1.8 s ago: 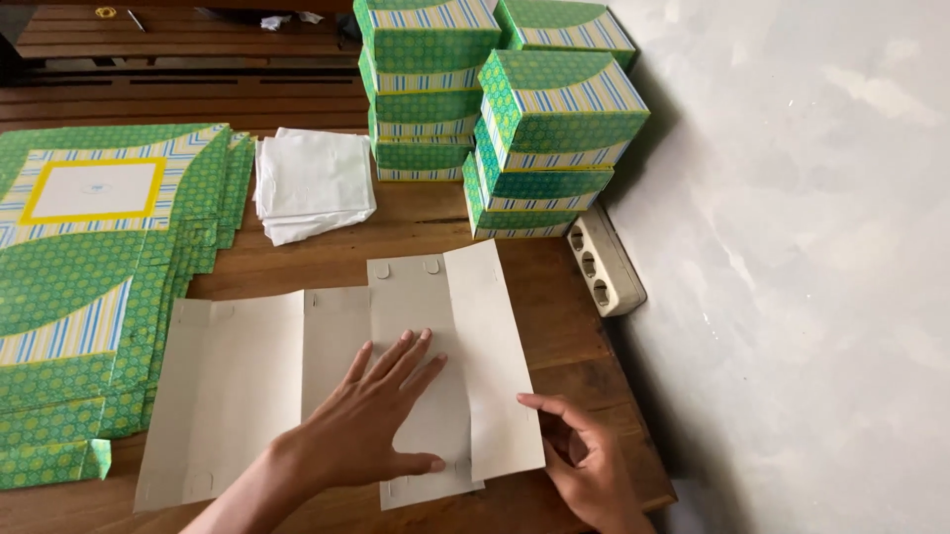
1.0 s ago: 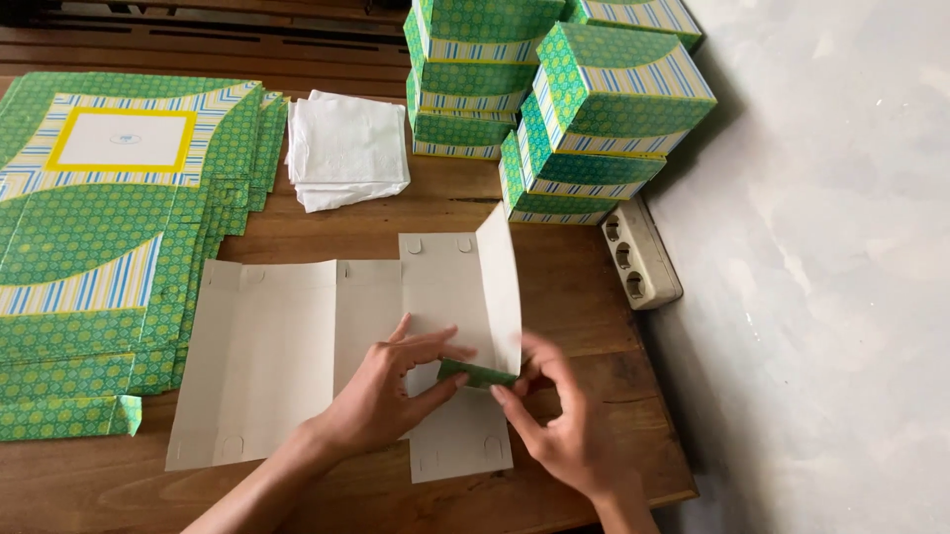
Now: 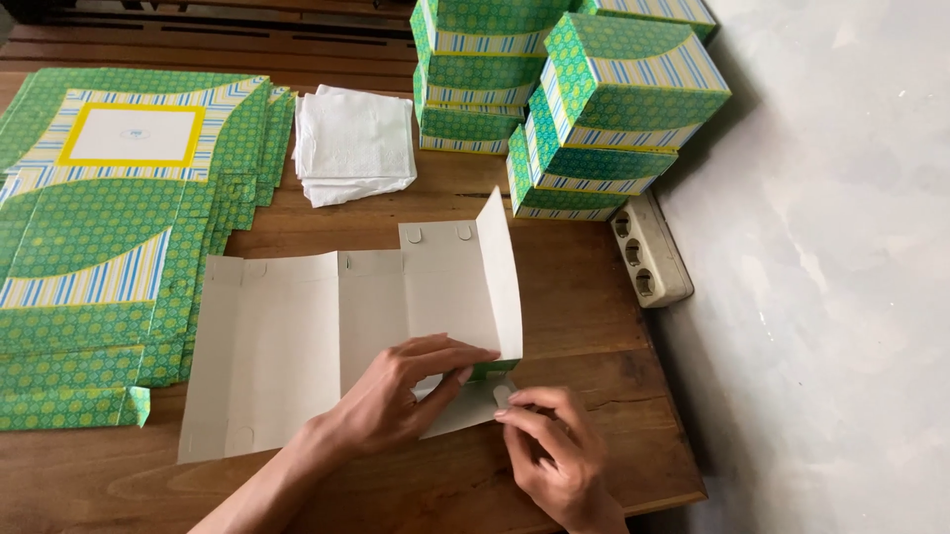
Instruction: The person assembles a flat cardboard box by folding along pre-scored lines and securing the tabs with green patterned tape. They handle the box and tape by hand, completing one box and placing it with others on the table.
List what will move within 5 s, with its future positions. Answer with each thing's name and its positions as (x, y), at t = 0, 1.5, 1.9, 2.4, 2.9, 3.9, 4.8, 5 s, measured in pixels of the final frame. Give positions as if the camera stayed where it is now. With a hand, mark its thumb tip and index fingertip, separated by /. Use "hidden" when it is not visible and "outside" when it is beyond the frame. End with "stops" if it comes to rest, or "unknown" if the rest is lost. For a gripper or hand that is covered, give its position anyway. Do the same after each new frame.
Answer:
foldable cardboard box, white inside and green patterned outside: (368, 341) (382, 367) (382, 366) (375, 365) stops
left hand: (468, 374)/(499, 357) (482, 402)/(515, 380) (485, 406)/(520, 387) (484, 406)/(515, 388) (494, 427)/(517, 395) (497, 430)/(515, 412) (496, 441)/(510, 428) (489, 451)/(505, 441)
right hand: (509, 405)/(499, 412) (532, 407)/(525, 416) (532, 408)/(524, 418) (536, 409)/(537, 404) (533, 407)/(533, 401) (524, 416)/(543, 393) (519, 431)/(517, 419) (534, 427)/(529, 408)

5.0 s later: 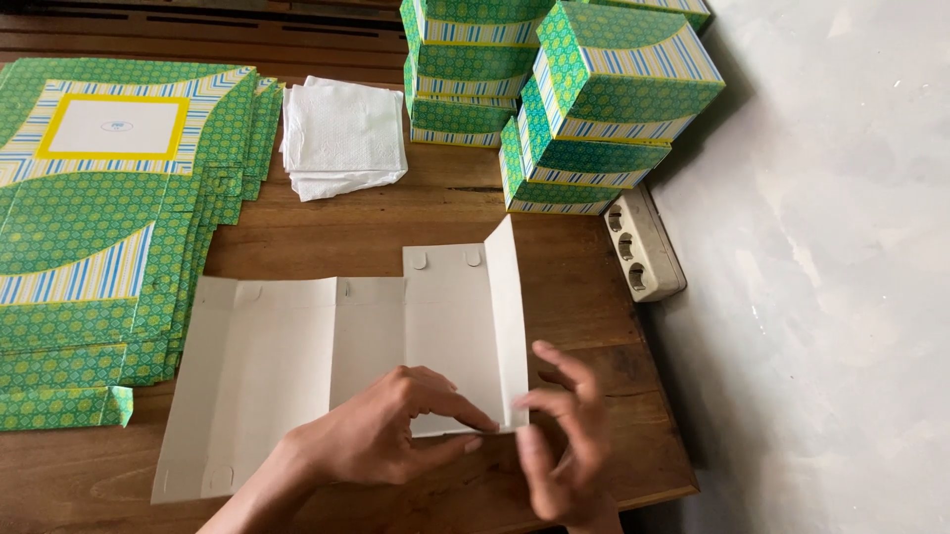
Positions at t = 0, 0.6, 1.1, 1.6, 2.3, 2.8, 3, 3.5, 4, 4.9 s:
foldable cardboard box, white inside and green patterned outside: (362, 368) (410, 352) (415, 336) (419, 366) (452, 383) (462, 333) (474, 322) (463, 306) (464, 302) (469, 300)
left hand: (480, 448)/(497, 438) (408, 463)/(438, 479) (340, 401)/(359, 426) (330, 360)/(373, 331) (346, 330)/(380, 311) (354, 363)/(363, 344) (357, 357)/(366, 354) (364, 328)/(361, 322) (360, 334)/(364, 327) (382, 355)/(393, 353)
right hand: (526, 423)/(521, 404) (563, 387)/(550, 346) (506, 427)/(488, 383) (413, 519)/(440, 428) (378, 484)/(365, 439) (388, 368)/(397, 359) (406, 354)/(411, 332) (379, 466)/(401, 399) (415, 397)/(401, 390) (401, 378)/(414, 392)

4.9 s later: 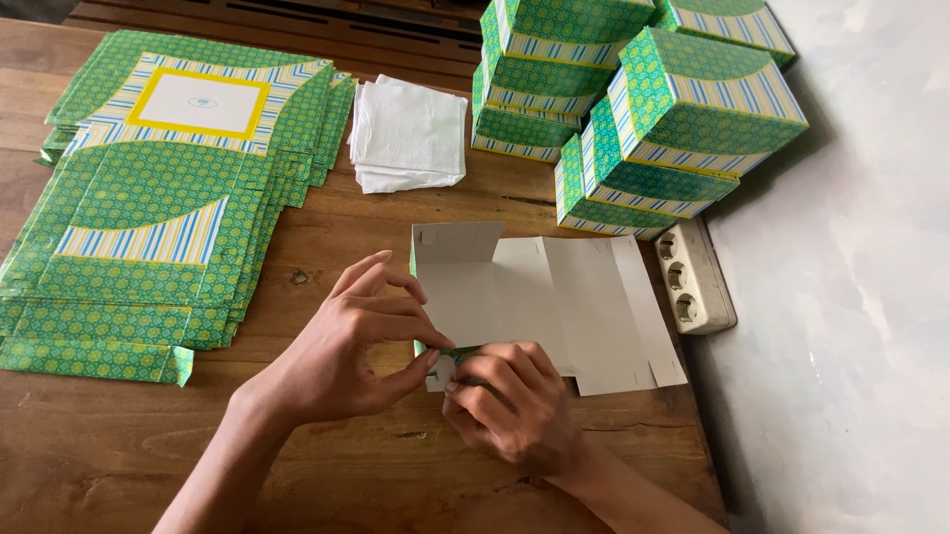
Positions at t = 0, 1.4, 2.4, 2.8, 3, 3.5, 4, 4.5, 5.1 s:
foldable cardboard box, white inside and green patterned outside: (527, 311) (534, 308) (537, 312) (535, 315) (536, 316) (507, 302) (504, 294) stops
left hand: (437, 355)/(448, 354) (455, 386)/(460, 364) (452, 375)/(449, 374) (437, 383)/(445, 373) (427, 381)/(437, 367) (412, 357)/(404, 321) (411, 341)/(407, 326) (432, 347)/(430, 340) (458, 364)/(461, 371)
right hand: (450, 380)/(463, 395) (456, 373)/(471, 353) (451, 376)/(460, 369) (449, 376)/(454, 375) (447, 378)/(453, 371) (484, 413)/(463, 342) (532, 368)/(511, 345) (529, 351)/(525, 341) (516, 343)/(525, 338)

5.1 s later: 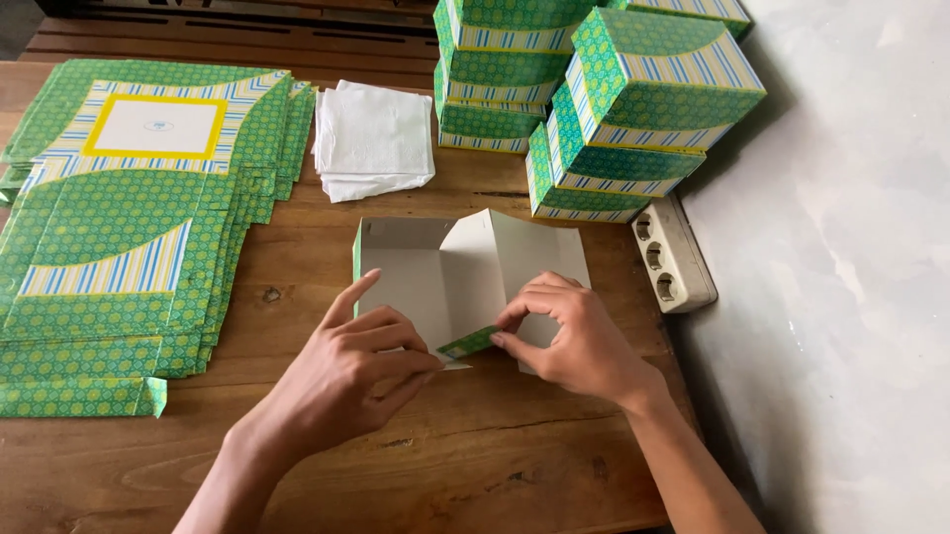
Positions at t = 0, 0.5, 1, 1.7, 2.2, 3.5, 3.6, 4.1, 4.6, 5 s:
foldable cardboard box, white inside and green patterned outside: (469, 289) (481, 308) (489, 317) (496, 320) (495, 319) (499, 319) (499, 317) (494, 319) (493, 311) (490, 307)
left hand: (432, 367)/(436, 374) (453, 389)/(455, 391) (467, 381)/(465, 386) (461, 373)/(463, 382) (465, 377)/(470, 381) (477, 374)/(474, 379) (477, 373)/(473, 380) (470, 365)/(468, 373) (468, 373)/(470, 357) (464, 374)/(458, 376)
right hand: (491, 340)/(500, 334) (475, 372)/(476, 371) (479, 373)/(484, 376) (482, 346)/(482, 345) (493, 345)/(474, 320) (490, 352)/(471, 325) (489, 351)/(470, 325) (482, 363)/(463, 336) (485, 381)/(454, 332) (485, 381)/(451, 335)

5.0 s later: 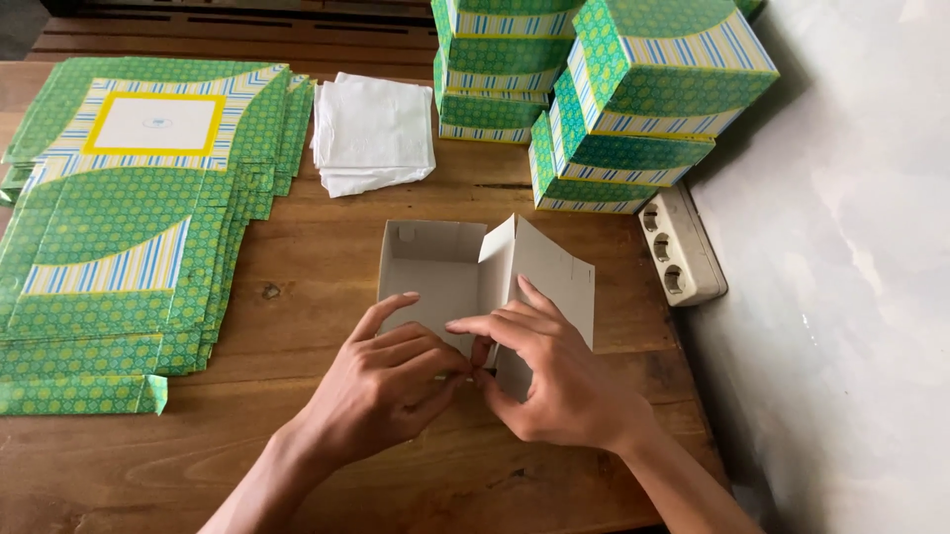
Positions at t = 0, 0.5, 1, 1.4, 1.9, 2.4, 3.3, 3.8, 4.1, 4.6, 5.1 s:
foldable cardboard box, white inside and green patterned outside: (488, 303) (488, 305) (460, 341) (439, 351) (453, 346) (415, 357) (426, 311) (424, 296) (432, 300) (423, 288) (429, 281)
left hand: (463, 371)/(456, 372) (451, 383)/(453, 363) (380, 317)/(392, 302) (365, 297)/(347, 245) (494, 418)/(470, 290) (472, 387)/(428, 273) (452, 425)/(452, 387) (426, 334)/(423, 340) (412, 394)/(427, 366) (390, 388)/(416, 359) (413, 335)/(417, 334)
right hand: (484, 378)/(448, 331) (471, 383)/(444, 330) (474, 342)/(478, 321) (452, 369)/(460, 351) (468, 352)/(472, 345) (496, 325)/(475, 331) (483, 354)/(486, 341) (490, 361)/(495, 357) (483, 357)/(490, 355) (486, 348)/(488, 342) (487, 375)/(484, 376)

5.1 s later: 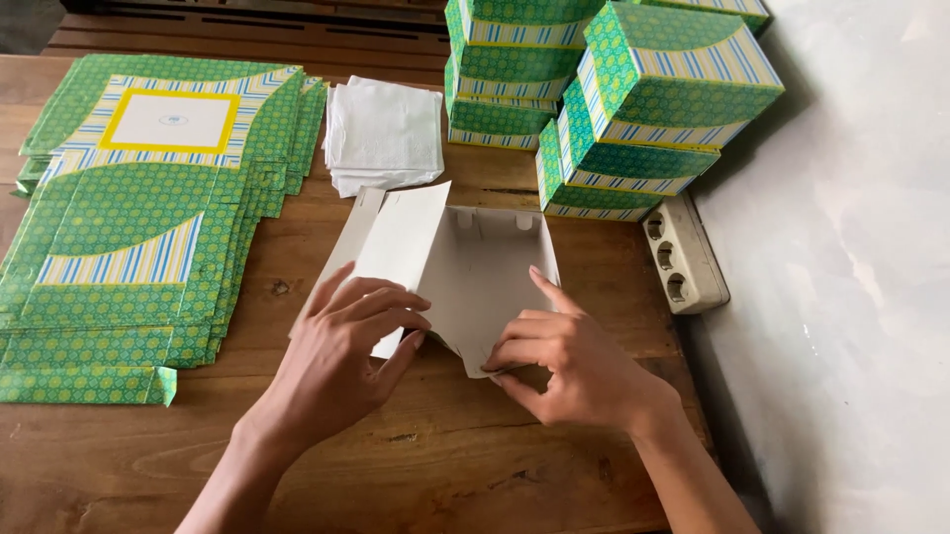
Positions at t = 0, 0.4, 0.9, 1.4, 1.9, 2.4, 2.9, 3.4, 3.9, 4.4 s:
left hand: (420, 334)/(424, 333) (408, 339)/(407, 339) (425, 335)/(431, 328) (441, 345)/(455, 345) (439, 348)/(455, 343) (437, 345)/(452, 340) (446, 358)/(456, 339) (448, 379)/(459, 343) (448, 370)/(455, 346) (438, 366)/(452, 349)
right hand: (492, 376)/(488, 377) (512, 350)/(516, 349) (495, 367)/(488, 363) (459, 363)/(463, 363) (456, 364)/(463, 370) (456, 360)/(463, 369) (460, 358)/(465, 355) stops

